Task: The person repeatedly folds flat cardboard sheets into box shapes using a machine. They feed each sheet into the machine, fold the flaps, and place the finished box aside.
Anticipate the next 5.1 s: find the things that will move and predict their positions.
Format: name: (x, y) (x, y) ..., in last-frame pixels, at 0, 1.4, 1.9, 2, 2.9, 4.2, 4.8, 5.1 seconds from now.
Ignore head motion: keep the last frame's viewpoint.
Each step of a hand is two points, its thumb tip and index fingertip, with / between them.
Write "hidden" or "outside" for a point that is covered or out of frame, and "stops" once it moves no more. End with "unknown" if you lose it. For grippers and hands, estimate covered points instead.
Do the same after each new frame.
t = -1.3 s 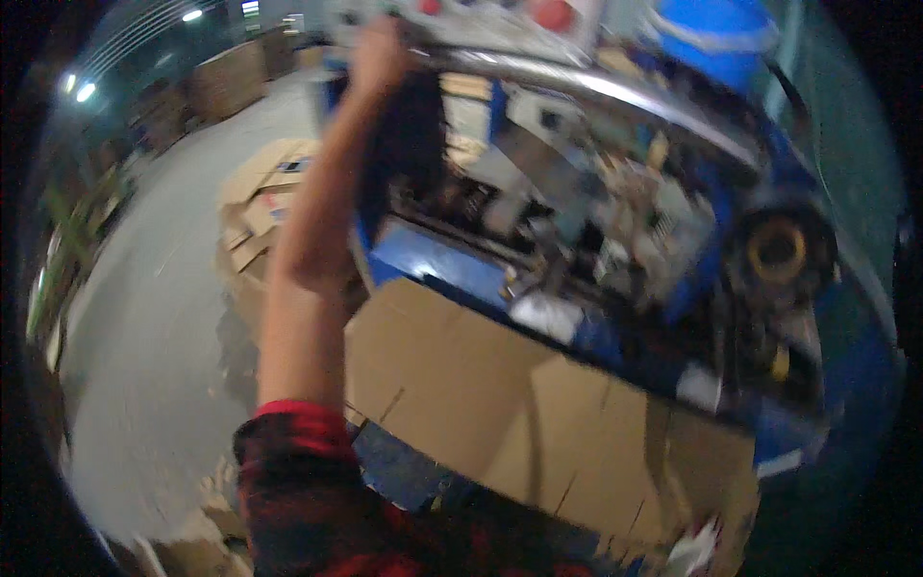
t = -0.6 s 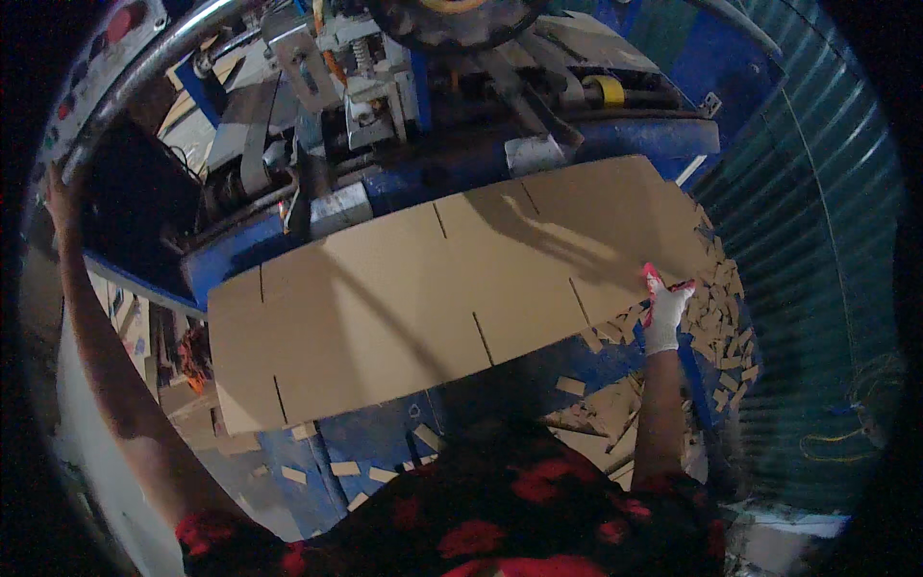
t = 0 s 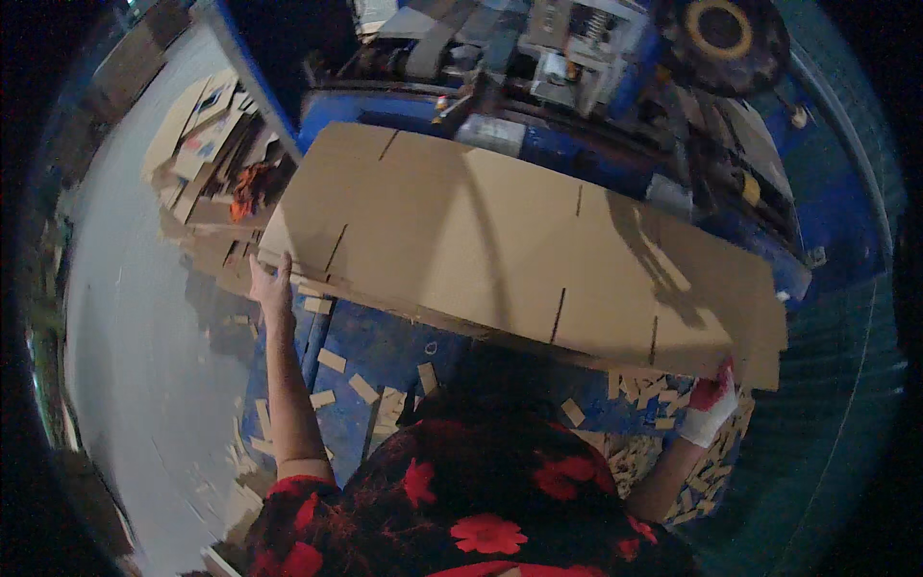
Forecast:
brown cardboard box blank: (519, 252) (601, 210) (589, 165) (591, 153) (518, 30) hidden hidden hidden
brown cardboard box blank: hidden (512, 300) (512, 300) (512, 300) (512, 300) (539, 268) (571, 163) (566, 96)
left hand: (285, 255)/(252, 256) (457, 222)/(476, 179) (481, 188)/(501, 156) (490, 182)/(510, 149) (411, 163)/(403, 135) (403, 286)/(412, 243) (482, 162)/(502, 131) (510, 110)/(510, 92)
right hand: (721, 366)/(736, 357) (618, 298)/(609, 273) (631, 266)/(617, 248) (636, 254)/(622, 236) (688, 242)/(700, 212) (617, 366)/(600, 336) (651, 222)/(630, 196) (662, 184)/(654, 142)

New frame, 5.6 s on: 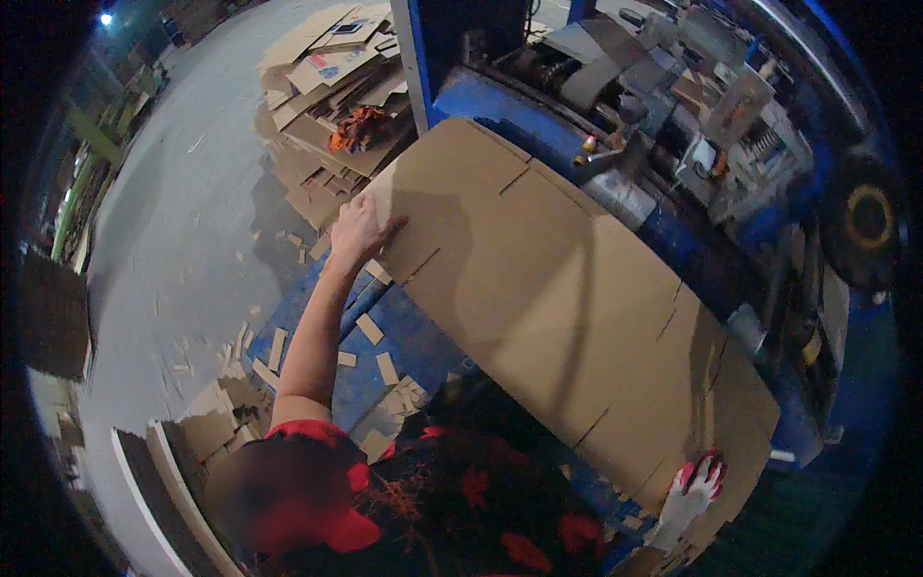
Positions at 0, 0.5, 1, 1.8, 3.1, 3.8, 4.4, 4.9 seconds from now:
brown cardboard box blank: (548, 303) (587, 358) (610, 321) (679, 244) hidden hidden hidden hidden
brown cardboard box blank: hidden (660, 281) (660, 281) (660, 281) (626, 347) (625, 376) (644, 326) (672, 276)
left hand: (405, 220)/(371, 197) (371, 228)/(364, 200) (506, 294)/(544, 262) (617, 197)/(643, 172) (359, 178)/(346, 174) (351, 203)/(367, 195) (522, 300)/(559, 259) (584, 248)/(619, 220)
right hand: (685, 475)/(713, 457) (693, 544)/(707, 540) (638, 460)/(642, 427) (724, 327)/(720, 298) (723, 499)/(726, 508) (712, 541)/(716, 522) (658, 439)/(658, 404) (701, 381)/(697, 347)

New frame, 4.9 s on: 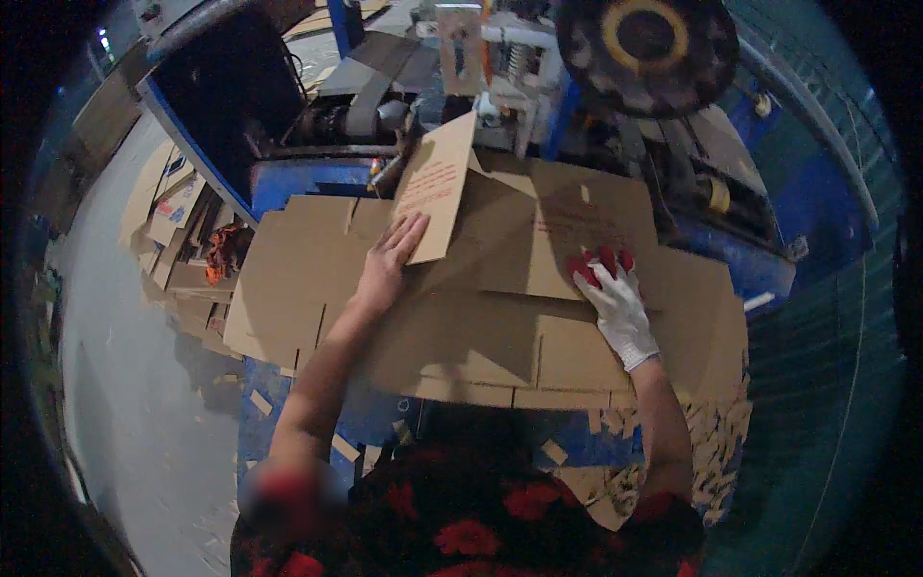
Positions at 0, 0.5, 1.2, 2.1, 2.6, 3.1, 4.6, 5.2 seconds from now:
brown cardboard box blank: (512, 231) (513, 166) hidden hidden hidden hidden hidden hidden
brown cardboard box blank: (476, 339) (476, 339) (366, 346) (490, 363) (485, 359) (520, 260) hidden hidden
brown cardboard box blank: hidden hidden hidden (492, 281) (492, 281) (492, 281) (413, 331) (479, 352)
left hand: (414, 259)/(426, 217) (445, 174)/(454, 145) (289, 302)/(287, 299) (260, 384)/(267, 368) (350, 383)/(343, 355) (409, 290)/(416, 243) (274, 327)/(238, 320) (218, 320)/(216, 293)
right hand: (607, 301)/(579, 275) (609, 212)/(584, 187) (360, 228)/(332, 210) (714, 428)/(708, 413) (571, 447)/(568, 408) (595, 326)/(579, 301) (693, 396)/(691, 390) (681, 387)/(701, 395)

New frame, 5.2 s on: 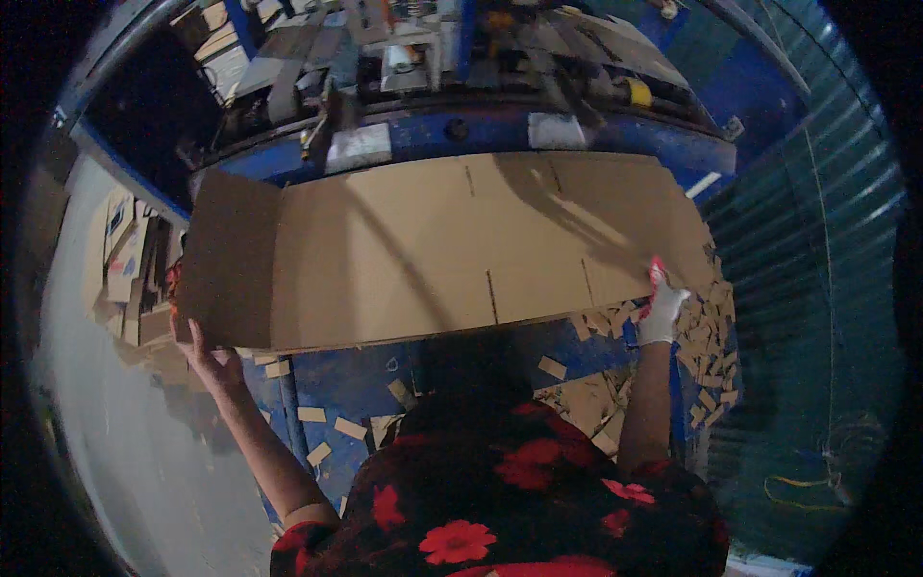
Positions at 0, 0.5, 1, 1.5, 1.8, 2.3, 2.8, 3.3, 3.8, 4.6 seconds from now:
brown cardboard box blank: (440, 252) (476, 248) (463, 221) (447, 109) (408, 60) hidden hidden hidden hidden hidden
brown cardboard box blank: hidden hidden (440, 272) (440, 272) (440, 272) (422, 285) (460, 286) (453, 274) (459, 270) (450, 252)
left hand: (190, 328)/(183, 305) (168, 330)/(176, 314) (337, 299)/(336, 252) (360, 168)/(365, 130) (385, 112)/(382, 87) (247, 329)/(221, 338) (216, 330)/(190, 329) (214, 348)/(197, 311) (178, 340)/(184, 322) (333, 312)/(326, 258)
right hand: (654, 271)/(676, 277) (667, 289)/(689, 267) (566, 292)/(535, 274) (553, 173)/(523, 153) (542, 113)/(530, 81) (645, 303)/(653, 270) (718, 300)/(721, 290) (659, 298)/(679, 298) (688, 310)/(694, 302) (551, 332)/(528, 310)

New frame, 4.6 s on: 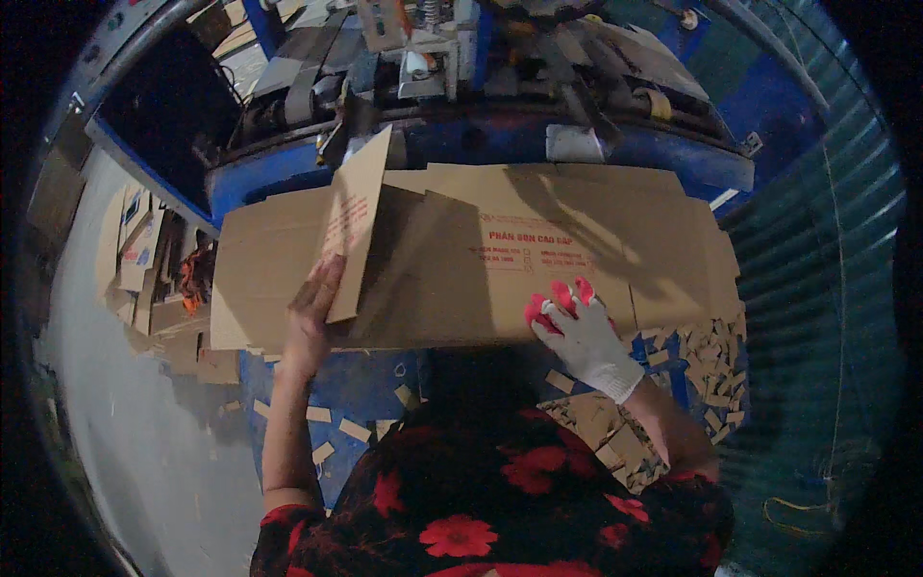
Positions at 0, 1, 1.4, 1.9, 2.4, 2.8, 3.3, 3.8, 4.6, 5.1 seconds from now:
brown cardboard box blank: (461, 260) (470, 185) (465, 179) (473, 169) (451, 146) (461, 126) (370, 38) hidden hidden hidden
brown cardboard box blank: (267, 274) (267, 274) (267, 274) (267, 274) (267, 274) (267, 274) (267, 274) (488, 286) (474, 209) (461, 124)
left hand: (342, 314)/(337, 260) (356, 229)/(365, 192) (348, 223)/(355, 189) (359, 231)/(361, 192) (387, 205)/(386, 158) (383, 157)/(386, 122) (287, 259)/(256, 244) (272, 346)/(252, 348) (359, 275)/(356, 228) (378, 181)/(384, 145)
right hand: (559, 344)/(537, 321) (561, 266)/(544, 243) (565, 266)/(546, 243) (573, 237)/(552, 213) (570, 212)/(549, 196) (562, 171)/(536, 157) (629, 203)/(638, 170) (698, 333)/(705, 332) (571, 281)/(547, 259) (553, 182)/(525, 162)

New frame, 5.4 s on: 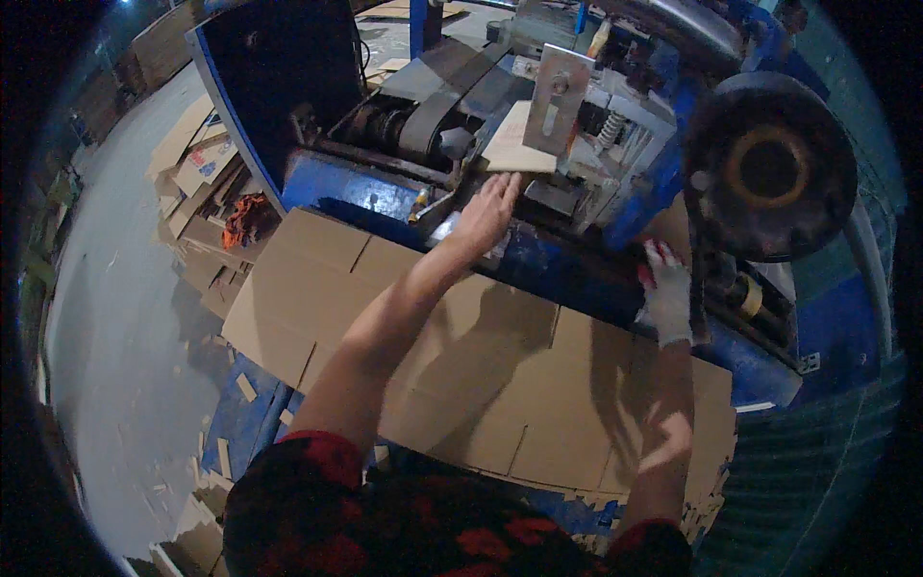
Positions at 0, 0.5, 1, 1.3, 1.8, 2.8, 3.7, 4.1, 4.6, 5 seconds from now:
brown cardboard box blank: (483, 368) (475, 410) (497, 414) (459, 395) (544, 323) hidden hidden hidden hidden hidden
brown cardboard box blank: hidden (557, 332) (557, 332) (557, 332) (557, 332) (557, 332) (520, 396) (517, 399) (496, 456) (489, 426)
left hand: (501, 206)/(515, 175) (269, 339)/(247, 310) (253, 320)/(230, 304) (304, 383)/(295, 344) (417, 330)/(441, 294) (248, 282)/(237, 266) (233, 300)/(220, 289) (239, 314)/(254, 304) (229, 348)/(232, 325) (357, 407)/(367, 376)
right hand: (646, 271)/(649, 242) (602, 510)/(634, 488) (658, 546)/(687, 543) (514, 524)/(515, 494) (611, 422)/(601, 398) (719, 463)/(745, 462) (687, 487)/(705, 481) (698, 492)/(715, 492) (657, 539)/(690, 532) (543, 512)/(535, 491)

